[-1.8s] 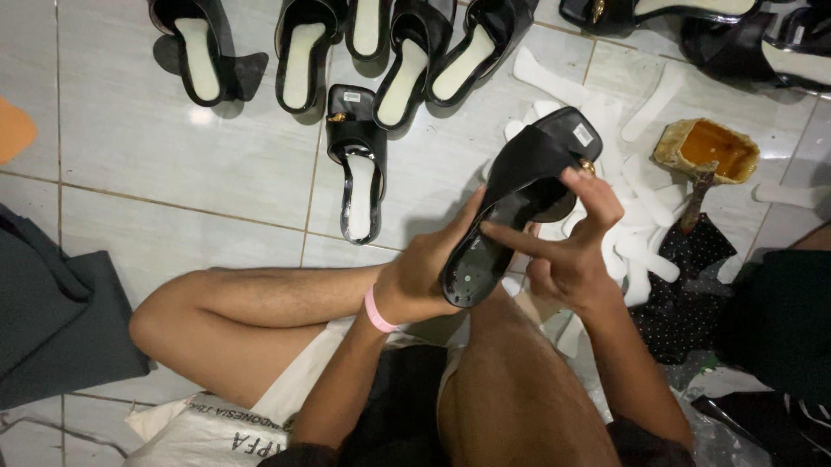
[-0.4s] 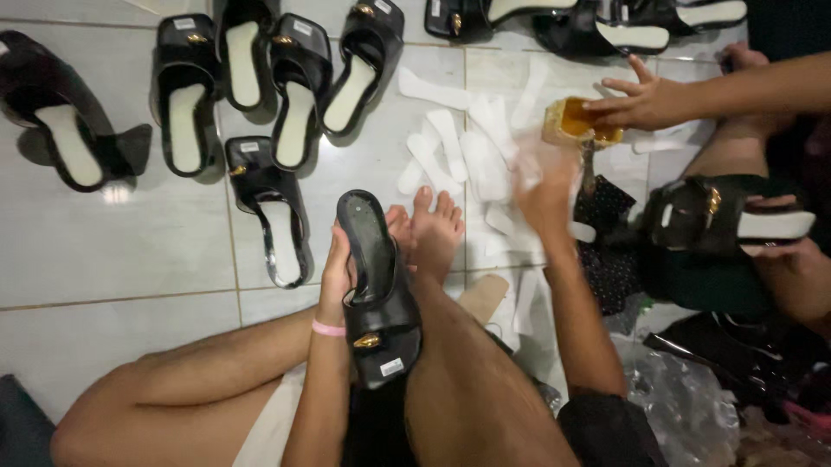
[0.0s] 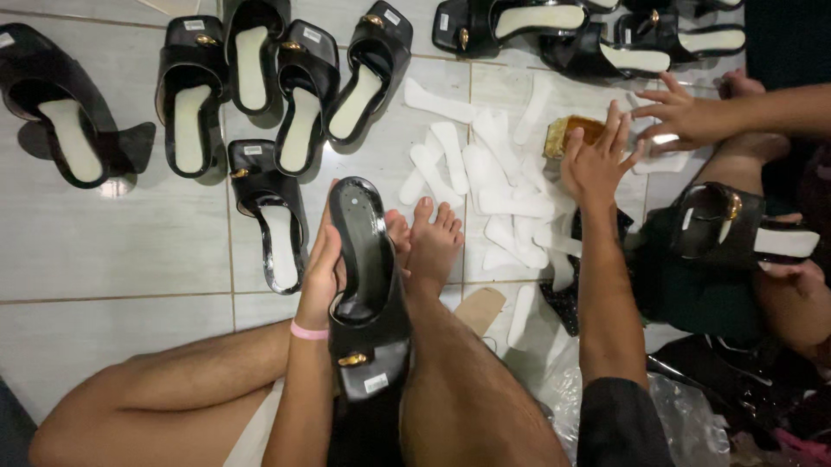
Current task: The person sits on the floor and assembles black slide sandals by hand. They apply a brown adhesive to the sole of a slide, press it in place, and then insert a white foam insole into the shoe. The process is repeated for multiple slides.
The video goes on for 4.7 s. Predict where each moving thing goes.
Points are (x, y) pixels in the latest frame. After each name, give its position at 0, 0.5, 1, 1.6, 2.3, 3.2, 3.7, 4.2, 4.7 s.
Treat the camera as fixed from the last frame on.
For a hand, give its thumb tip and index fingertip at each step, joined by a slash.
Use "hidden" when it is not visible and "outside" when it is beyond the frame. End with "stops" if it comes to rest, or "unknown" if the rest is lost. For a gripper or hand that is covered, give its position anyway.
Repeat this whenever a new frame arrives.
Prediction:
black slide sandal with gold ornament: (366, 292) (367, 304) (372, 318) (368, 331) stops
left hand: (327, 225)/(336, 185) (333, 231)/(343, 189) (342, 249)/(365, 198) (343, 263)/(368, 207) (342, 268)/(361, 207) (341, 268)/(356, 210) (337, 267)/(353, 209) (345, 270)/(359, 213) (340, 270)/(359, 211)
right hand: (576, 128)/(587, 111) (602, 158)/(580, 155) (635, 244)/(612, 170) (428, 242)/(390, 209) (435, 244)/(396, 216) (416, 246)/(373, 227) (412, 252)/(371, 250) (417, 243)/(367, 242) (417, 243)/(386, 218)

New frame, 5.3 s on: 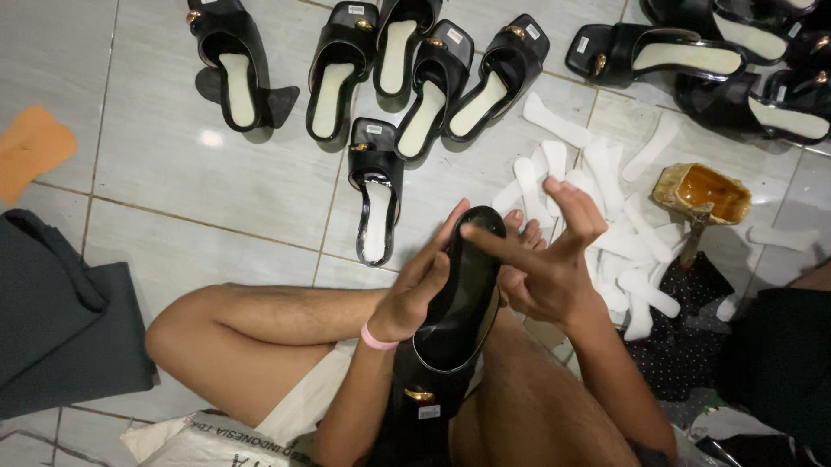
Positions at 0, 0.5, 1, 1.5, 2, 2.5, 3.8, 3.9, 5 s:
black slide sandal with gold ornament: (451, 324) (445, 321) (460, 303) (502, 275) (494, 263) (514, 273) (538, 278) (534, 278) (485, 238)
left hand: (444, 255)/(466, 206) (436, 245)/(458, 202) (458, 227)/(483, 196) (486, 218)/(521, 213) (477, 281)/(488, 221) (489, 294)/(508, 244) (507, 298)/(524, 271) (510, 295)/(527, 267) (351, 236)/(435, 188)
right hand: (512, 246)/(475, 236) (499, 277)/(467, 264) (591, 239)/(553, 201) (699, 193)/(685, 196) (723, 199)/(704, 192) (745, 319)/(696, 265) (610, 279)/(573, 234) (594, 287)/(561, 245) (603, 278)/(570, 240)

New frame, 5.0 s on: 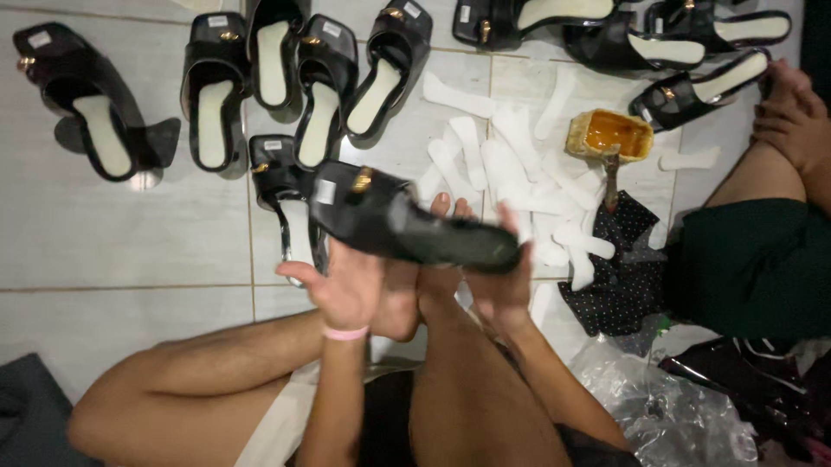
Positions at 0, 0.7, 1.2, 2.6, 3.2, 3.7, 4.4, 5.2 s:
black slide sandal with gold ornament: (409, 228) (392, 244) (380, 250) (383, 240) (382, 241) (386, 240) (386, 238) (392, 236)
left hand: (266, 261)/(344, 190) (301, 240)/(362, 192) (302, 246)/(355, 203) (302, 211)/(378, 179) (312, 224)/(399, 193) (313, 215)/(398, 191) (316, 214)/(393, 197) (319, 206)/(388, 184)
right hand: (531, 239)/(496, 208) (639, 130)/(633, 151) (677, 161)/(652, 155) (438, 280)/(412, 244) (439, 275)/(421, 244) (454, 287)/(429, 254) (452, 300)/(430, 261) (450, 297)/(430, 262)

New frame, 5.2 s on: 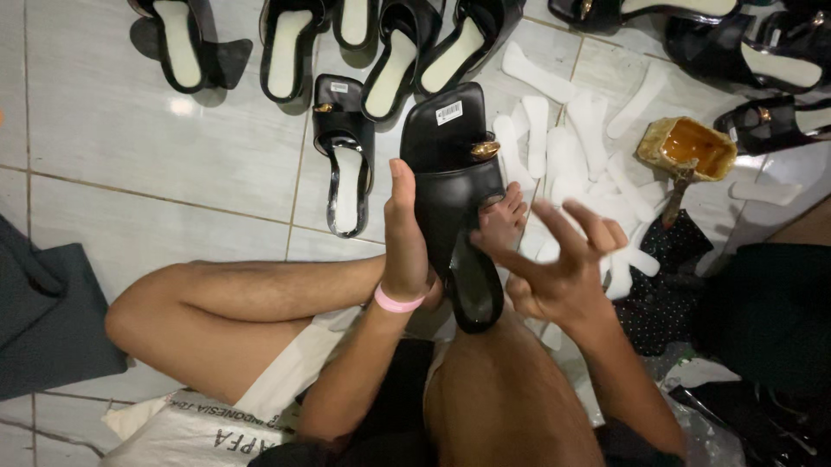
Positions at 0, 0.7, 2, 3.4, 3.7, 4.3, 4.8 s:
black slide sandal with gold ornament: (454, 205) (453, 205) (445, 233) (447, 219) stops
left hand: (390, 158)/(461, 151) (390, 164)/(461, 154) (416, 227)/(417, 203) (387, 228)/(464, 197) (393, 229)/(450, 204) stops
right hand: (500, 279)/(482, 240) (491, 232)/(486, 214) (691, 124)/(682, 137) (518, 278)/(482, 241) (489, 244)/(464, 206) (475, 262)/(457, 225) (466, 263)/(459, 226)

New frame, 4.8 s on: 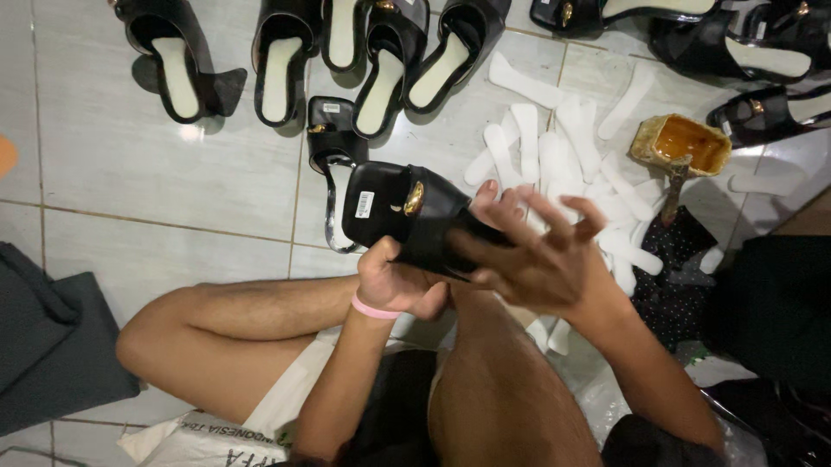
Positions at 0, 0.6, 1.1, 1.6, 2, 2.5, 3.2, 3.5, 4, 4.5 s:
black slide sandal with gold ornament: (444, 230) (448, 225) (452, 226) (448, 226) (447, 229) (446, 230) (437, 219) (457, 216) (465, 215) (472, 223)
left hand: (396, 244)/(447, 219) (402, 242)/(447, 215) (405, 237)/(449, 214) (402, 238)/(440, 217) (402, 235)/(444, 217) (403, 235)/(440, 215) (380, 173)/(431, 169) (392, 147)/(473, 160) (405, 169)/(476, 171) (425, 214)/(488, 238)
right hand: (461, 272)/(453, 236) (477, 273)/(468, 233) (473, 276)/(468, 232) (468, 272)/(464, 227) (464, 293)/(458, 253) (474, 279)/(468, 234) (513, 246)/(489, 230) (498, 263)/(477, 236) (473, 259)/(465, 232) (665, 188)/(654, 163)

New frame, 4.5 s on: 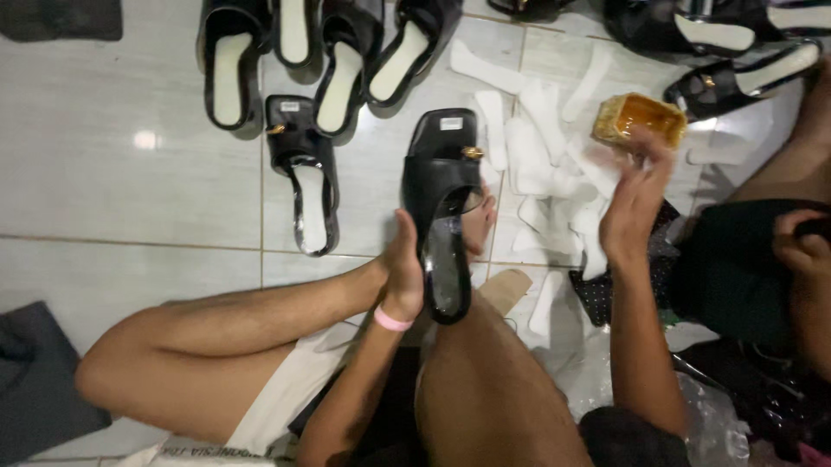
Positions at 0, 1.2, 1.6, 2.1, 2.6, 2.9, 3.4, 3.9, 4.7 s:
black slide sandal with gold ornament: (443, 214) (432, 205) (432, 193) (435, 178) (416, 161) (392, 150) (362, 147) (345, 147) (364, 148)
left hand: (395, 209)/(460, 228) (358, 219)/(454, 252) (359, 206)/(464, 210) (358, 209)/(464, 188) (341, 193)/(453, 168) (319, 187)/(408, 173) (297, 198)/(394, 185) (290, 233)/(395, 192) (297, 228)/(372, 163)
right hand: (626, 165)/(614, 141) (642, 155)/(618, 151) (754, 220)/(707, 166) (465, 270)/(446, 223) (474, 270)/(436, 242) (452, 323)/(462, 289) (452, 320)/(435, 280) (449, 270)/(426, 225) (416, 197)/(387, 185)

